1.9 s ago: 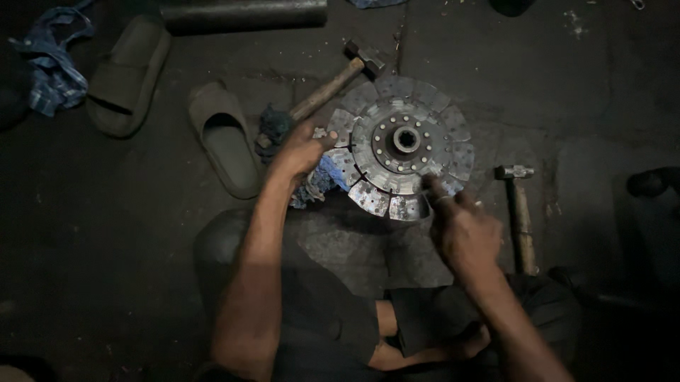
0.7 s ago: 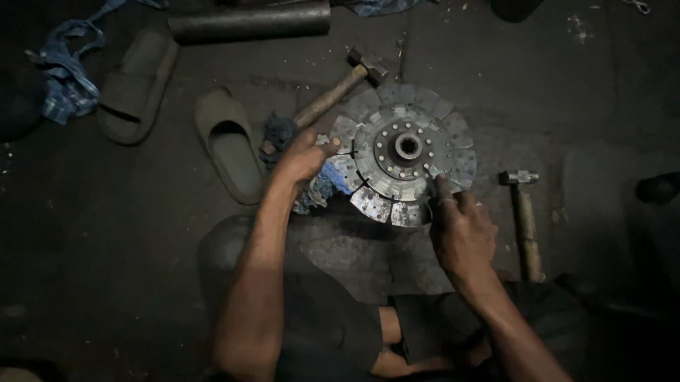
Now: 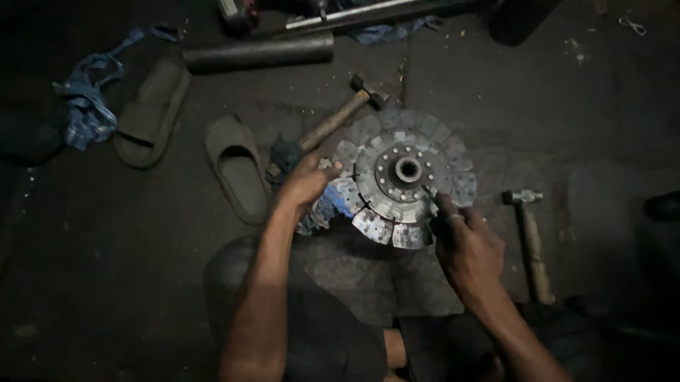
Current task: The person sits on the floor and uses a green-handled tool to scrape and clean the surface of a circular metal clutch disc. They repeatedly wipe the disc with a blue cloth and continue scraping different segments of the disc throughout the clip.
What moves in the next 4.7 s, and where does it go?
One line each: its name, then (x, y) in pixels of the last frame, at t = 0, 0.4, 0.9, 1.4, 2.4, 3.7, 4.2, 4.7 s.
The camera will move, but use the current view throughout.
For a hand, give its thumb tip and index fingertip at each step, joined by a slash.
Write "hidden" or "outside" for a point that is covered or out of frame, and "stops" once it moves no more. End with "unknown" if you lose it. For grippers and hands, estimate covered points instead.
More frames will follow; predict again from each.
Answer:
circular metal clutch disc: (404, 177) (409, 181) (394, 210) (389, 169) (399, 157) (395, 181) stops
green-handled scraping tool: (437, 204) (426, 207) (369, 117) (326, 137) (291, 154) (428, 229) (426, 227) (417, 226)
small blue wiping cloth: (327, 208) (331, 207) (334, 221) (344, 262) (362, 275) (367, 282) stops
left hand: (340, 165)/(335, 154) (345, 169)/(334, 160) (343, 188)/(336, 181) (356, 226)/(360, 219) (368, 244)/(368, 241) (383, 241)/(368, 253) (381, 240)/(368, 252) (380, 240)/(377, 248)
right hand: (434, 225)/(437, 195) (437, 224)/(439, 179) (376, 154)/outside unknown

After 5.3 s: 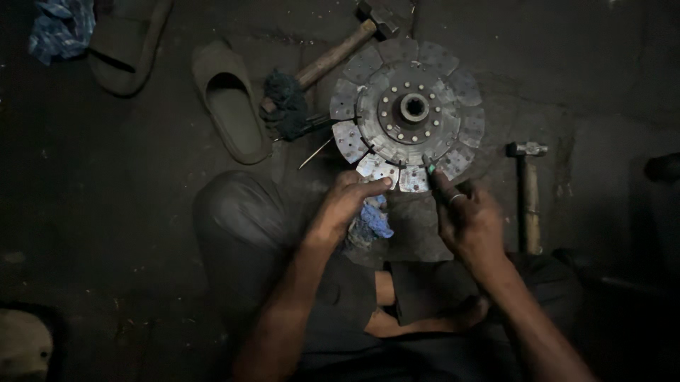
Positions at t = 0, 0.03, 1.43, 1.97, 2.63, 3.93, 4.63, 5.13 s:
right hand: (445, 197)/(441, 171) (445, 197)/(441, 171) (442, 190)/(449, 182) (447, 193)/(452, 184) (442, 190)/(443, 168) (424, 195)/(430, 175) stops

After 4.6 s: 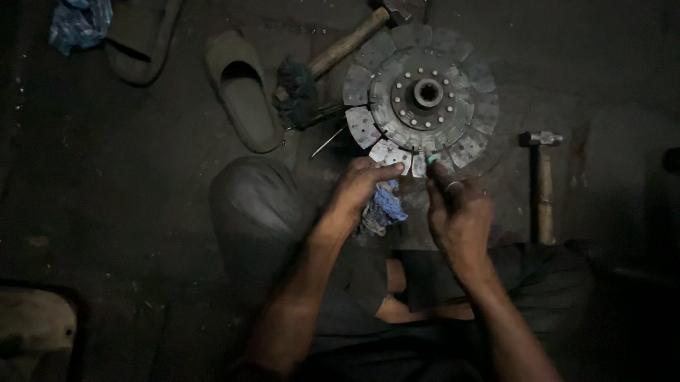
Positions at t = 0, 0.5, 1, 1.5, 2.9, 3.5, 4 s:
green-handled scraping tool: (431, 162) (430, 166) (432, 165) (426, 169) (403, 168) stops
left hand: (397, 167)/(375, 179) (399, 167)/(377, 181) (398, 165)/(389, 175) (391, 157)/(392, 155) (387, 152)/(395, 143) stops
right hand: (433, 183)/(439, 164) (436, 183)/(442, 163) (437, 184)/(441, 160) (427, 183)/(428, 151) (413, 180)/(404, 151) stops

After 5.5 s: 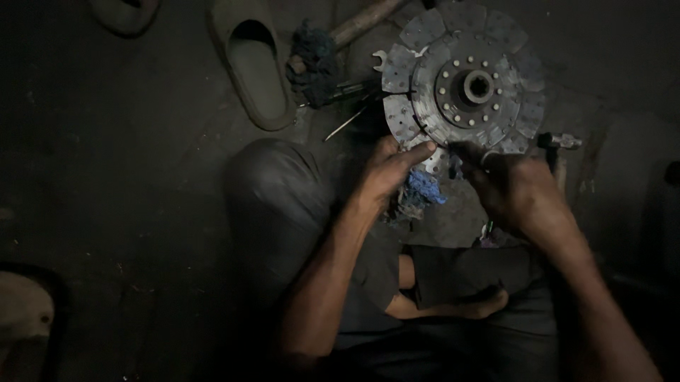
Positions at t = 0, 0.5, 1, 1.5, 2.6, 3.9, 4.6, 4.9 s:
circular metal clutch disc: (465, 90) (467, 93) (468, 93) (470, 89) (460, 102) (460, 102) (464, 111) (467, 110)
green-handled scraping tool: (457, 161) (459, 158) (463, 158) (472, 146) (499, 186) (555, 269) (532, 181) (528, 163)
small blue wiping cloth: (419, 193) (420, 193) (420, 194) (421, 192) (400, 226) (513, 355) (453, 152) (455, 149)
left hand: (432, 148)/(436, 138) (432, 148)/(436, 139) (434, 146)/(437, 142) (433, 148)/(432, 144) (430, 186)/(423, 187) (508, 346)/(570, 336) (509, 140)/(525, 119) (498, 129)/(518, 115)
right hand: (473, 174)/(473, 162) (472, 164)/(484, 174) (477, 164)/(482, 163) (485, 159)/(489, 153) (508, 205)/(515, 205) (567, 285)/(552, 288) (531, 180)/(538, 168) (528, 164)/(535, 146)

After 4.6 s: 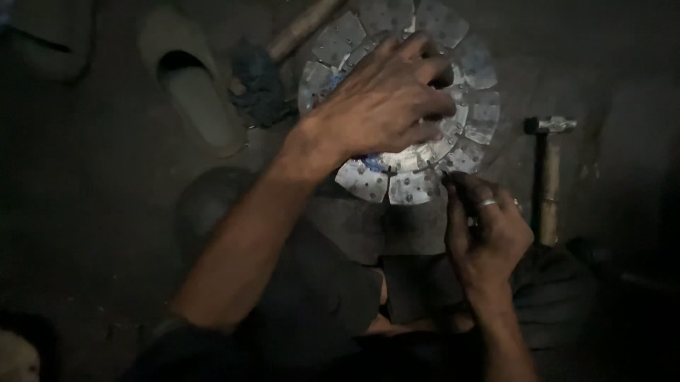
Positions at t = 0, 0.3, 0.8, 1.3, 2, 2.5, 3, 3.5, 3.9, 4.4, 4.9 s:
green-handled scraping tool: (457, 189) (447, 170) (511, 188) (515, 190) (509, 188) (511, 185) (514, 185) (518, 192) (515, 191) (518, 191) (528, 182)
left hand: (432, 139)/(447, 110) (419, 126)/(440, 106) (418, 107)/(440, 102) (410, 112)/(437, 106) (416, 118)/(439, 105) (408, 113)/(437, 108) (417, 119)/(443, 105) (419, 115)/(443, 106) (427, 126)/(441, 109) (424, 130)/(438, 110) (423, 120)/(443, 109)
right hand: (457, 188)/(461, 173) (451, 169)/(450, 150) (453, 162)/(448, 144) (454, 165)/(449, 151) (448, 166)/(451, 142) (454, 158)/(449, 140) (457, 160)/(452, 144) (458, 162)/(452, 148) (463, 158)/(458, 144) (466, 158)/(461, 147) (469, 149)/(475, 134)

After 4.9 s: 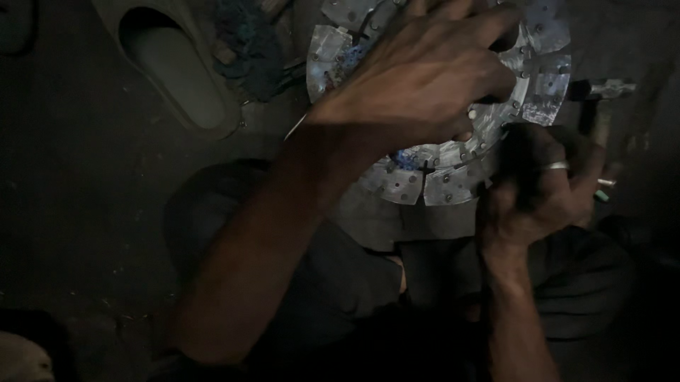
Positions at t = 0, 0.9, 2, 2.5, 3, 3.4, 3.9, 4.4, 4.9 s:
circular metal clutch disc: (439, 74) (438, 75) (436, 72) (436, 72) (437, 75) (441, 74) (441, 73) (427, 43) (384, 97)
green-handled scraping tool: (600, 195) (609, 193) (603, 185) (603, 187) (608, 191) (612, 194) (610, 199) (526, 211) hidden
small blue wiping cloth: (406, 159) (406, 159) (402, 156) (402, 155) (404, 158) (408, 157) (408, 158) (384, 124) hidden
left hand: (463, 107)/(491, 94) (462, 115)/(490, 92) (459, 117)/(487, 93) (459, 119)/(493, 87) (456, 124)/(485, 91) (459, 118)/(491, 88) (462, 126)/(492, 90) (449, 107)/(494, 65) (423, 154)/(456, 108)
right hand: (523, 147)/(533, 128) (528, 156)/(532, 126) (522, 143)/(538, 123) (530, 147)/(533, 122) (524, 133)/(527, 128) (520, 133)/(536, 127) (532, 137)/(541, 129) (568, 151)/(565, 129) outside

